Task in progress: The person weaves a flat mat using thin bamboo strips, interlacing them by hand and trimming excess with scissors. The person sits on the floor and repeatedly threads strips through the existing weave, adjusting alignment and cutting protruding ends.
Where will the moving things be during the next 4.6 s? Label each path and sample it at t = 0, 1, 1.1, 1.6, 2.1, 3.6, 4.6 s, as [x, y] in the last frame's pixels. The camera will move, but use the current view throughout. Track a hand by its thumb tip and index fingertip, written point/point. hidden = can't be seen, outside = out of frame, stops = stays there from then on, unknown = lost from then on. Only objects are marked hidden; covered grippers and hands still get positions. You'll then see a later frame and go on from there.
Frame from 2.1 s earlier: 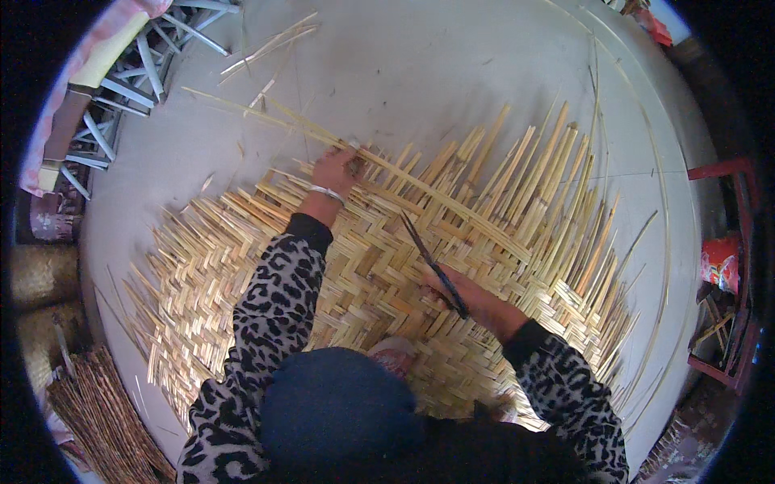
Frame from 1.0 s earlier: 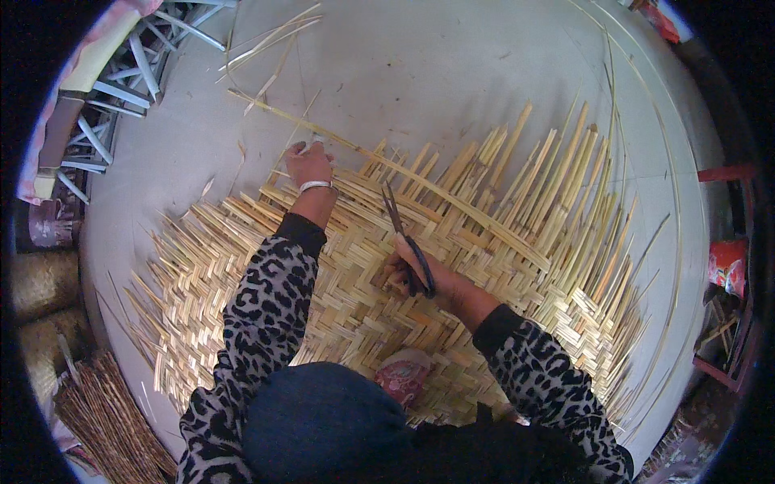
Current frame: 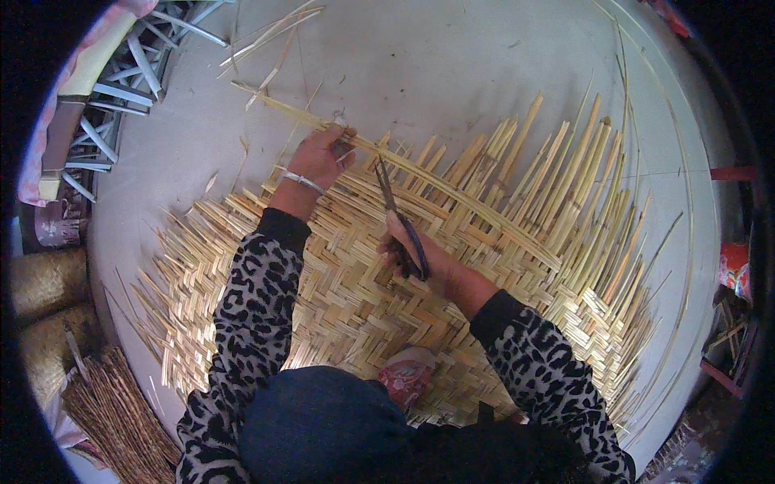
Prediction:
black-handled scissors: [401, 225] [372, 209] [371, 204] [391, 232] [480, 352] [475, 348] [640, 306]
wide tapered bamboo strip: hidden hidden hidden hidden [610, 210] [610, 210] [670, 176]
thin bamboo strip with curled tip: [272, 106] [266, 115] [266, 114] [247, 148] hidden hidden hidden
left hand: [336, 130]/[341, 130] [339, 142]/[334, 143] [338, 142]/[333, 143] [332, 167]/[329, 170] [449, 294]/[451, 313] [573, 228]/[555, 227] [648, 197]/[639, 193]
right hand: [392, 214]/[383, 243] [358, 192]/[352, 230] [356, 188]/[351, 226] [377, 239]/[393, 258] [507, 328]/[510, 320] [473, 371]/[473, 359] [630, 306]/[625, 309]

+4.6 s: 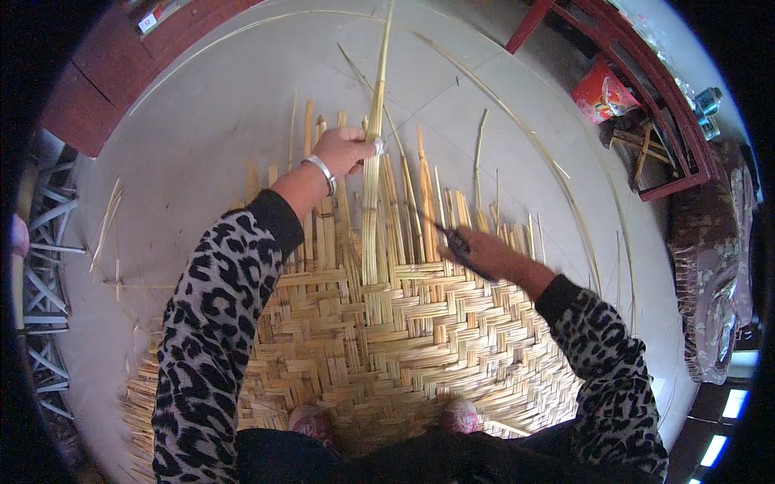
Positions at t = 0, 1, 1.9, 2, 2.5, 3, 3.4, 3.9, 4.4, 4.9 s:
black-handled scissors: [453, 240] [431, 163] [407, 379] stops
wide tapered bamboo strip: [377, 109] [366, 60] [358, 213] [361, 216] [381, 229] [387, 240] [395, 235] [417, 200] [403, 202] [372, 207]
left hand: [380, 146]/[374, 150] [372, 118]/[366, 116] [339, 327]/[341, 325] [341, 333]/[342, 330] [352, 368]/[350, 369] [354, 385]/[350, 387] [355, 343]/[353, 341] [348, 319]/[350, 291] [339, 308]/[341, 288] [338, 301]/[339, 286]
right hand: [436, 251]/[456, 251] [424, 182]/[462, 176] [334, 313]/[332, 308] [336, 301]/[335, 295] [369, 240]/[373, 237] [389, 198]/[393, 190] [355, 325]/[351, 321] [380, 265]/[380, 261] [366, 272]/[368, 269] [347, 272]/[354, 267]

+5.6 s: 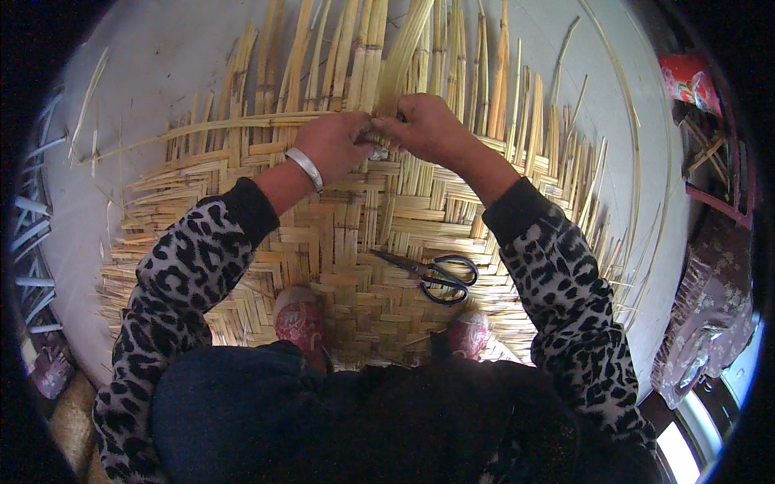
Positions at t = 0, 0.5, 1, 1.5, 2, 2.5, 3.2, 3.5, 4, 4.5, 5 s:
wide tapered bamboo strip: [406, 46] [395, 48] [385, 44] [399, 50] [371, 31] [332, 23] [359, 13] [350, 12] [404, 2] [231, 111] [257, 107]
long narrow bamboo strip: [228, 122] [228, 122] [228, 122] [228, 122] [205, 128] [241, 78] hidden hidden hidden hidden hidden
left hand: [370, 148]/[365, 134] [365, 152]/[360, 142] [376, 85]/[377, 71] [392, 75]/[385, 72] [368, 118]/[378, 100] [357, 124]/[365, 109] [385, 63]/[373, 57] [321, 64]/[315, 57] [352, 70]/[346, 70] [252, 112]/[255, 94] [286, 98]/[283, 95]
right hand: [376, 124]/[383, 124] [370, 123]/[381, 128] [378, 101]/[380, 104] [393, 110]/[392, 107] [327, 111]/[324, 115] [344, 112]/[346, 104] [369, 109]/[379, 97] [363, 104]/[376, 98] [373, 103]/[382, 105] [350, 122]/[355, 110] [400, 144]/[384, 124]

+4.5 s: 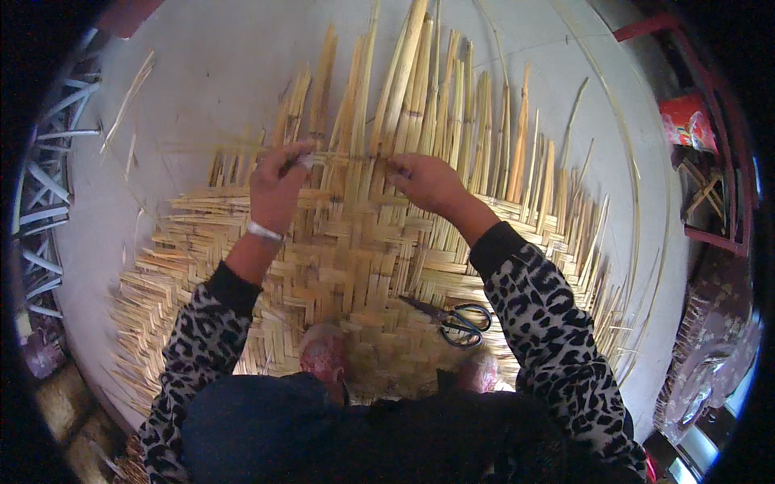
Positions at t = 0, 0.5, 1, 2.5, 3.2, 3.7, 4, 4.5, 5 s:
wide tapered bamboo strip: [285, 152] [308, 153] [300, 162] [310, 165] [311, 158] [280, 157] [270, 158] [248, 156] [248, 157]
left hand: [306, 158]/[309, 141] [334, 149]/[330, 144] [328, 160]/[322, 154] [337, 167]/[334, 161] [335, 154]/[333, 149] [304, 155]/[299, 149] [283, 164]/[283, 153] [267, 156]/[262, 150] [260, 157]/[253, 162]
right hand: [390, 179]/[394, 167] [432, 203]/[420, 184] [429, 235]/[425, 215] [466, 224]/[480, 202] [467, 223]/[479, 201] stops

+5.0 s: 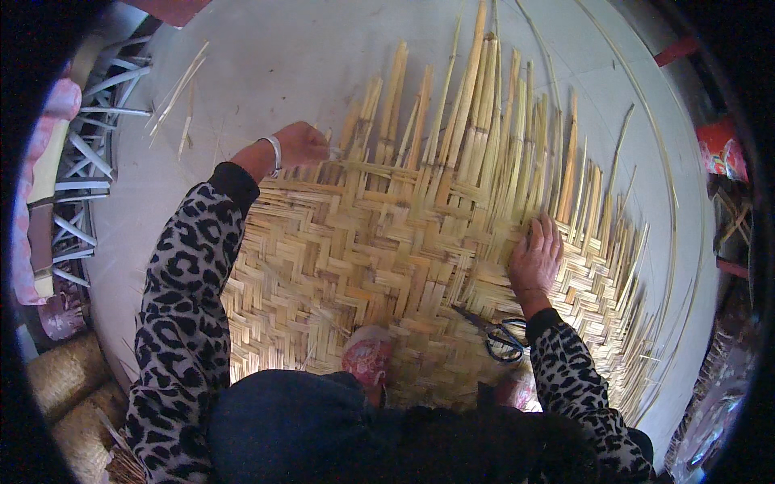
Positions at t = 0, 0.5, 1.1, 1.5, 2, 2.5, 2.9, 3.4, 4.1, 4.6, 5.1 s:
wide tapered bamboo strip: [312, 155] [319, 142] [313, 157] [307, 156] [304, 132] [342, 155] [361, 153] [363, 164] [367, 177] [368, 175] [360, 175]
left hand: [325, 156]/[316, 160] [343, 150]/[342, 144] [338, 168]/[340, 159] [364, 174]/[368, 167] [378, 158]/[380, 154] [384, 159]/[383, 157] [391, 153]/[384, 150] [401, 169]/[389, 167] [446, 232]/[460, 194] [450, 231]/[461, 197] [416, 215]/[421, 191]
right hand: [525, 240]/[537, 219] [523, 240]/[537, 220] [525, 241]/[538, 220] [526, 240]/[538, 221] [527, 240]/[540, 221] [523, 241]/[536, 221] [523, 243]/[535, 221] [523, 240]/[536, 220] [517, 241]/[533, 217] [513, 240]/[533, 217] [483, 245]/[496, 212]

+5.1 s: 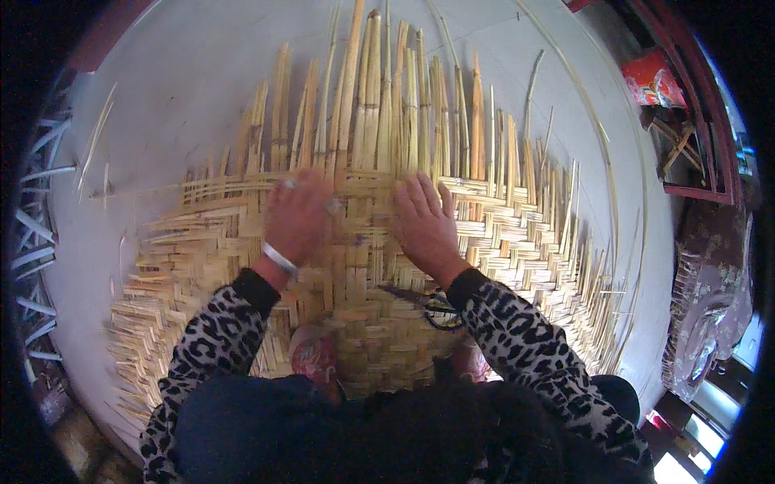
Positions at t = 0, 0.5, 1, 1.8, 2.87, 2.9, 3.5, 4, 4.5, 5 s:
wide tapered bamboo strip: [260, 180] [261, 190] [256, 187] [255, 191] [237, 191] [234, 192] [230, 195] [225, 165] [236, 174] [249, 195]
left hand: [323, 206]/[322, 180] [296, 182]/[287, 183] [293, 181]/[282, 184] [292, 182]/[281, 187] [256, 192]/[252, 193] [252, 195]/[249, 194] [245, 198]/[248, 193] [232, 165]/[233, 163] [256, 168]/[257, 176] [288, 155]/[291, 144]
right hand: [398, 219]/[403, 184] [372, 215]/[381, 178] [363, 212]/[364, 172] [342, 151]/[349, 152] [343, 153]/[355, 145] [339, 156]/[347, 148] [304, 163]/[307, 144] [293, 188]/[303, 182] [292, 185]/[300, 175] [300, 177]/[313, 172]

